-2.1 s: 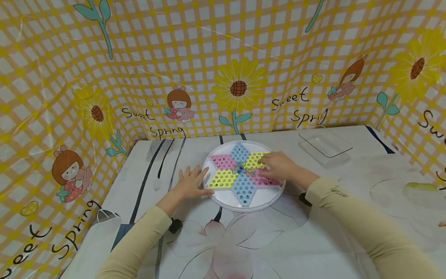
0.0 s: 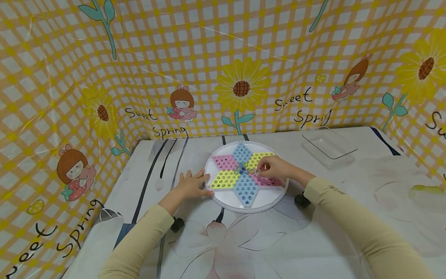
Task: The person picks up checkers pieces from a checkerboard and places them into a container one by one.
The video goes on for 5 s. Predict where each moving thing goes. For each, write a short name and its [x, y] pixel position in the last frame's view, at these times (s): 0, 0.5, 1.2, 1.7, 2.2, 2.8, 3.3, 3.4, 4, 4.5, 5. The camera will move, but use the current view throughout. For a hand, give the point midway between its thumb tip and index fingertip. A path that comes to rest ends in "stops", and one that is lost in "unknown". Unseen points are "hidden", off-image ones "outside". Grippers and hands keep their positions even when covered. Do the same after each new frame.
clear glass marble: [258, 171] [263, 165] [281, 149] [301, 141] [317, 139] [328, 143] [317, 141] stops
right hand: [271, 173] [273, 165] [292, 150] [311, 143] [327, 140] [337, 144] [340, 148] [341, 147] [325, 140] [297, 144] [275, 156]

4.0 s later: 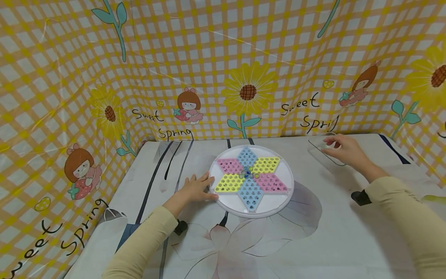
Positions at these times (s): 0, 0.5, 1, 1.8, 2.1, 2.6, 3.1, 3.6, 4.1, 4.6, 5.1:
yellow glass marble: [256, 175] [256, 175] [256, 175] [256, 175] [256, 175] [258, 174] [259, 171] [275, 153] [291, 147] [313, 143] [328, 143]
right hand: [332, 146] [304, 149] [281, 160] [268, 172] [268, 174] [268, 177] [271, 172] [285, 156] [301, 149] [322, 144] [337, 144]

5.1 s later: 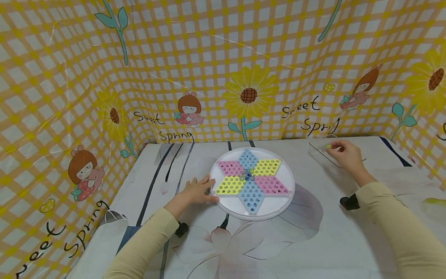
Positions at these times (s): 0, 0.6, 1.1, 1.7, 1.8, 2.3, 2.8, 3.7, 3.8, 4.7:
right hand: [338, 147] [340, 146] [326, 143] [297, 151] [293, 152] [275, 164] [267, 171] [262, 179] [262, 179] [266, 177]

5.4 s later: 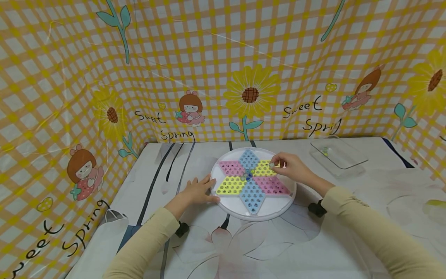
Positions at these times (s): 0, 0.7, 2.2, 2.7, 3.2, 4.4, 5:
clear glass marble: [272, 165] [292, 155] [331, 150] [337, 152] [330, 150] stops
right hand: [283, 166] [302, 157] [342, 152] [346, 153] [349, 154] [310, 146] [289, 149]

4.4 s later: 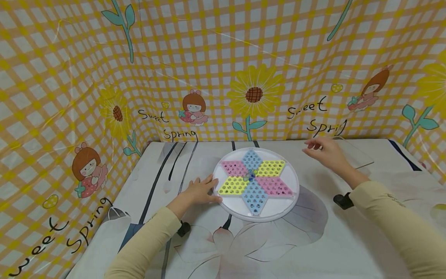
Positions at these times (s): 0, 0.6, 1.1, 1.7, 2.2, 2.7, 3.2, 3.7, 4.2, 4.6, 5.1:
blue glass marble: [252, 179] [252, 179] [252, 179] [252, 179] [252, 179] [252, 177] [254, 178] [258, 171] [265, 167] [269, 163] [281, 159]
right hand: [314, 147] [293, 150] [277, 155] [268, 166] [264, 174] [265, 177] [266, 178] [269, 172] [274, 169] [280, 165] [293, 160]

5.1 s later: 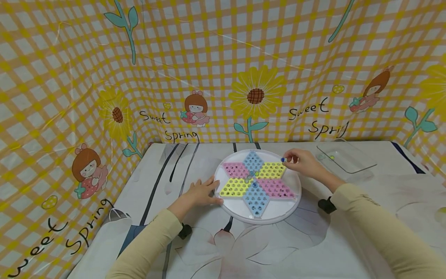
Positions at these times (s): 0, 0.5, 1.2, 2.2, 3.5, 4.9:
blue glass marble: [283, 160] [296, 156] [316, 153] [337, 153] hidden [325, 160]
right hand: [295, 162] [308, 158] [327, 155] [347, 155] [329, 151] [282, 163]

